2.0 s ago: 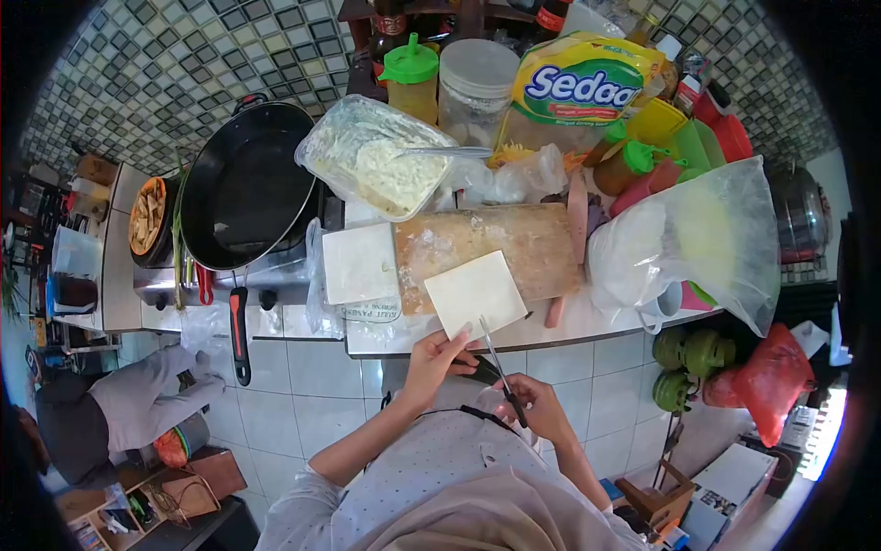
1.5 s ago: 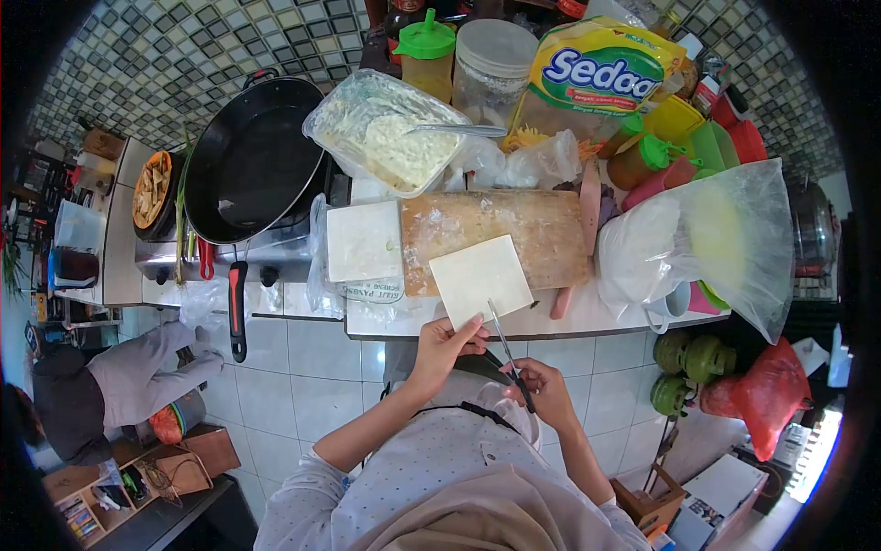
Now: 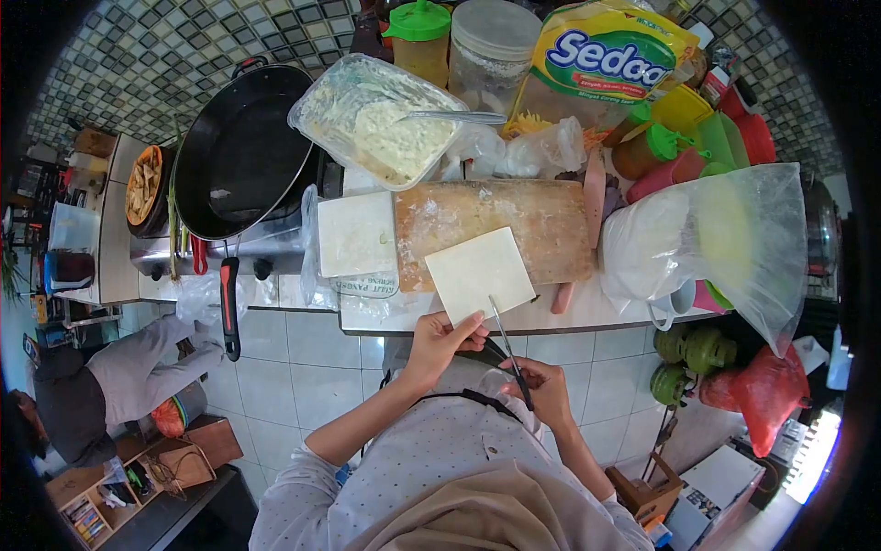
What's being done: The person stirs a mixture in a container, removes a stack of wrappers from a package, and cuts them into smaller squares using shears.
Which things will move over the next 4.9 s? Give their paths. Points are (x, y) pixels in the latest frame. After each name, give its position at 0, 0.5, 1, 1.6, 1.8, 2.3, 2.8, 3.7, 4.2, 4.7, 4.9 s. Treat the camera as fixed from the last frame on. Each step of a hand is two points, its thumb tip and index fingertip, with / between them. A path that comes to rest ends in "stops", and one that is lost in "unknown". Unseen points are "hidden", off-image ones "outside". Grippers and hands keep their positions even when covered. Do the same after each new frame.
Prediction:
black-handled kitchen shears: (511, 358) (510, 360) (509, 359) (507, 356) (506, 353) (506, 352) (505, 350) (499, 341) (498, 334) (496, 322) (498, 317)
left hand: (477, 316)/(483, 323) (468, 305)/(476, 310) (467, 306)/(476, 312) (469, 309)/(477, 319) (469, 310)/(477, 321) (470, 312)/(478, 322) (469, 311)/(477, 322) (470, 314)/(477, 323) (471, 313)/(480, 320) (467, 304)/(476, 314) (466, 300)/(476, 310)
right hand: (497, 390)/(503, 369) (496, 391)/(503, 370) (492, 391)/(503, 370) (489, 387)/(500, 365) (490, 385)/(500, 362) (489, 383)/(499, 360) (487, 380)/(497, 360) (480, 367)/(490, 345) (476, 357)/(486, 335) (474, 336)/(487, 320) (476, 333)/(492, 321)

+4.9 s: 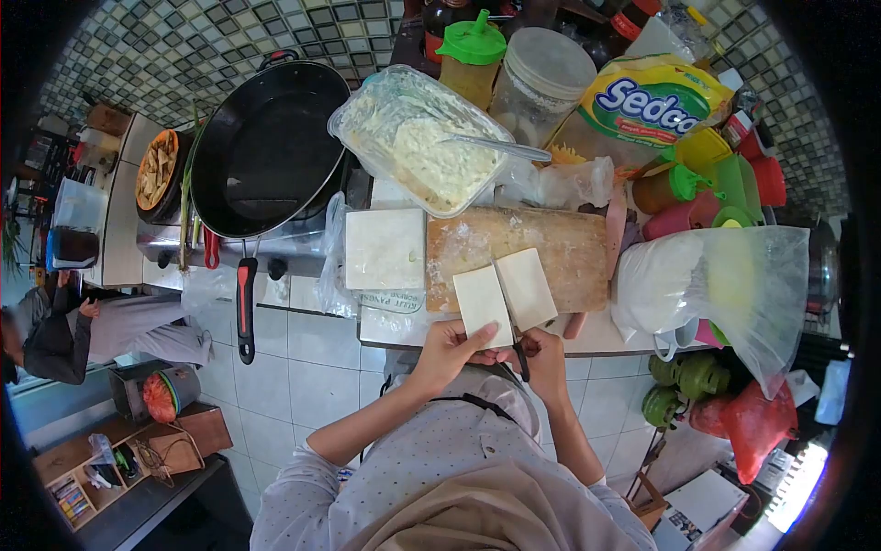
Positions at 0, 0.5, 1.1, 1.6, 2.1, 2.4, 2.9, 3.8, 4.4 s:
black-handled kitchen shears: (516, 340) (544, 355) (583, 353) (574, 344) (579, 328) (579, 320) (576, 314) (573, 298) (509, 387)
thin stack of wonton wrappers: (493, 299) (467, 307) (531, 289) (530, 286) (538, 293) (537, 293) (524, 310) (505, 327) (490, 322)
left hand: (491, 325)/(498, 334) (469, 326)/(480, 340) (529, 306)/(540, 328) (524, 305)/(540, 322) (511, 302)/(508, 268) (530, 279)/(521, 253) (500, 300)/(492, 282) (473, 326)/(480, 324) (460, 328)/(467, 325)
right hand: (494, 354)/(510, 343) (539, 400)/(531, 371) (570, 379)/(559, 361) (551, 356)/(557, 347) (549, 332)/(559, 326) (547, 323)/(560, 320) (550, 325)/(564, 317) (544, 323)/(560, 305) (496, 419)/(507, 400)

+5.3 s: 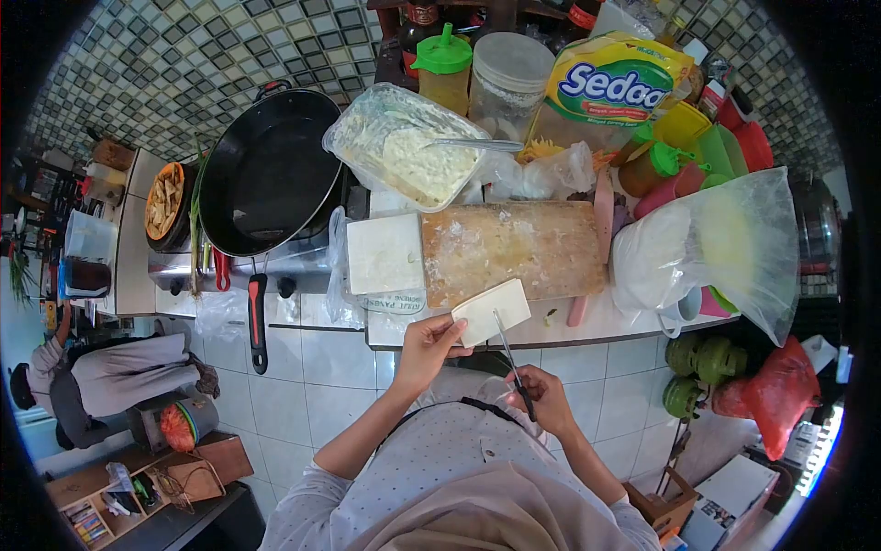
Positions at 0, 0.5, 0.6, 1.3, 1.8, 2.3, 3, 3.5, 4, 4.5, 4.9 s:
black-handled kitchen shears: (513, 366) (514, 367) (514, 368) (516, 364) (515, 354) (511, 337) (513, 324) (589, 312) (596, 326) (590, 329) (576, 329)
thin stack of wonton wrappers: (491, 311) (491, 313) (491, 313) (491, 313) (491, 306) (488, 298) (476, 289) (506, 268) (504, 262) (480, 236) (478, 234)
left hand: (463, 322)/(471, 319) (463, 322)/(471, 321) (463, 322)/(471, 322) (464, 322)/(472, 322) (466, 316)/(473, 320) (462, 310)/(470, 311) (453, 294)/(462, 296) (506, 267)/(486, 253) (512, 290)/(506, 234) (495, 264)/(474, 213) (482, 273)/(464, 228)
right hand: (501, 399)/(508, 383) (501, 400)/(511, 382) (500, 400)/(512, 382) (499, 396)/(512, 379) (496, 385)/(508, 369) (493, 373)/(506, 353) (496, 355)/(510, 342) (574, 341)/(570, 323) (585, 354)/(577, 337) (575, 357)/(573, 340) (550, 355)/(564, 336)

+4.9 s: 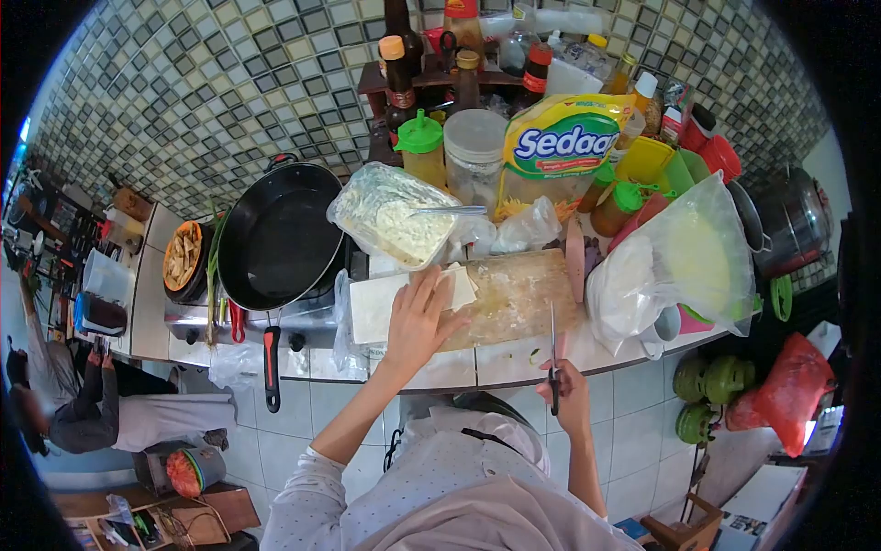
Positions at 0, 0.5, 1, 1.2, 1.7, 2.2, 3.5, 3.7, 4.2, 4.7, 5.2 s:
black-handled kitchen shears: (553, 361) (557, 316) (504, 332) (476, 341) (450, 325) (478, 351) (445, 344) (444, 342) (428, 346) (402, 347) (400, 335)
wonton wrappers with clear printed package: (373, 313) (373, 313) (376, 313) (365, 310) (362, 319) (366, 329) (366, 335) (365, 336) (356, 333) (334, 325) (329, 324)
left hand: (462, 318)/(444, 281) (380, 362)/(376, 352) (388, 351)/(388, 346) (366, 346)/(369, 337) (355, 324)/(357, 316) (391, 330)/(387, 320) (394, 339)/(397, 334) (393, 337)/(397, 331) (397, 337)/(398, 331) (396, 340)/(399, 331) (389, 348)/(392, 342)
right hand: (531, 387)/(544, 369) (560, 344)/(570, 311) (513, 357)/(520, 324) (486, 370)/(490, 334) (444, 362)/(460, 319) (481, 387)/(488, 340) (461, 364)/(443, 332) (457, 361)/(440, 331) (432, 358)/(425, 330) (400, 359)/(404, 306) (401, 340)/(389, 297)

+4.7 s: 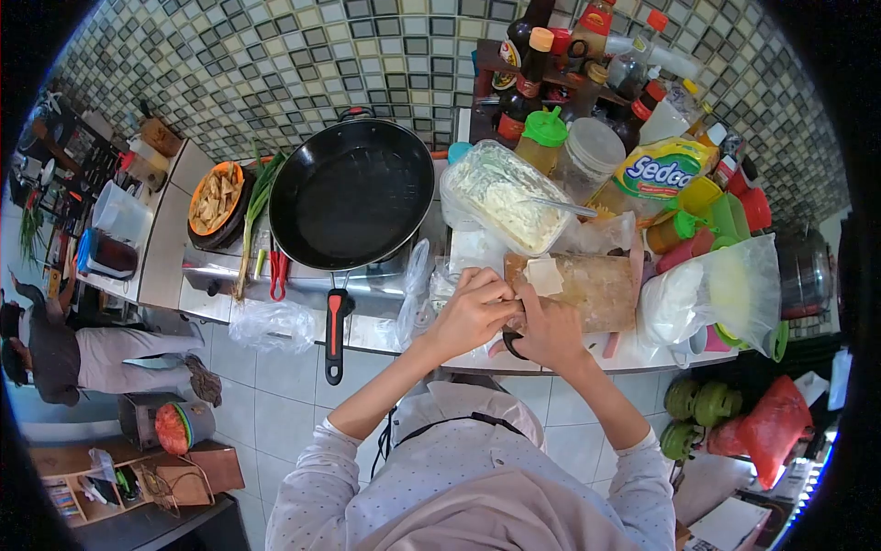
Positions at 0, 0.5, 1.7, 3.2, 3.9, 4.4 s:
black-handled kitchen shears: (508, 328) (505, 316) (497, 312) (483, 303) (484, 336) (509, 324)
wonton wrappers with clear printed package: (452, 299) (446, 297) (460, 318) (463, 305) stops
left hand: (508, 321)/(516, 312) (503, 328)/(511, 323) (419, 307)/(436, 298) (435, 325)/(430, 328) (446, 338)/(453, 336) (446, 339)/(454, 334)
right hand: (500, 339)/(518, 288) (500, 321)/(504, 278) (487, 342)/(505, 311) (495, 328)/(495, 299) (496, 356)/(495, 325) (521, 353)/(524, 321)

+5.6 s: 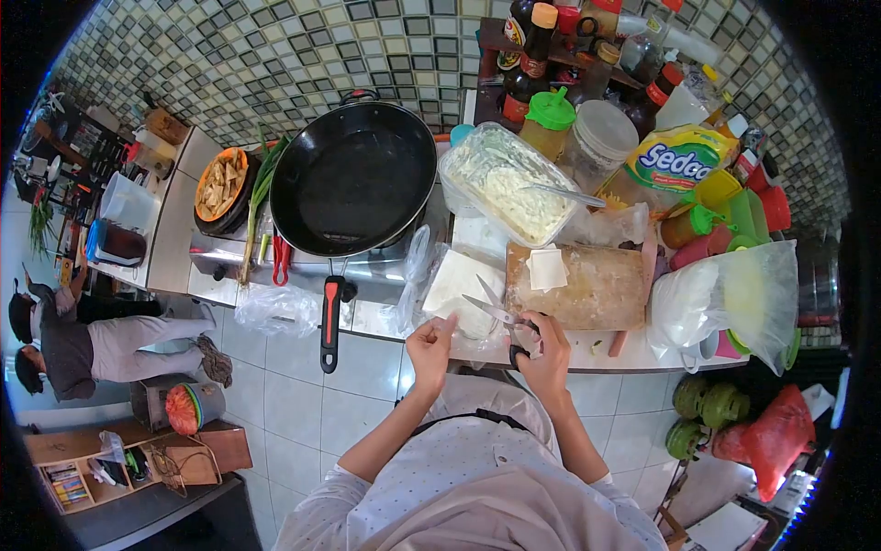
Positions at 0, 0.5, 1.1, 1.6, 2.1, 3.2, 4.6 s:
black-handled kitchen shears: (509, 320) (506, 312) (494, 313) (491, 316) (497, 320) (500, 317) (476, 319)
left hand: (453, 318)/(452, 330) (443, 327)/(437, 342) (431, 334)/(438, 341) (442, 329)/(445, 330) (440, 331)/(445, 330) (448, 336)/(445, 329) (447, 323)/(453, 330)
right hand: (523, 351)/(525, 315) (519, 344)/(520, 309) (507, 340)/(509, 308) (506, 344)/(507, 312) (511, 348)/(513, 316) (510, 338)/(517, 313) (498, 345)/(494, 312)

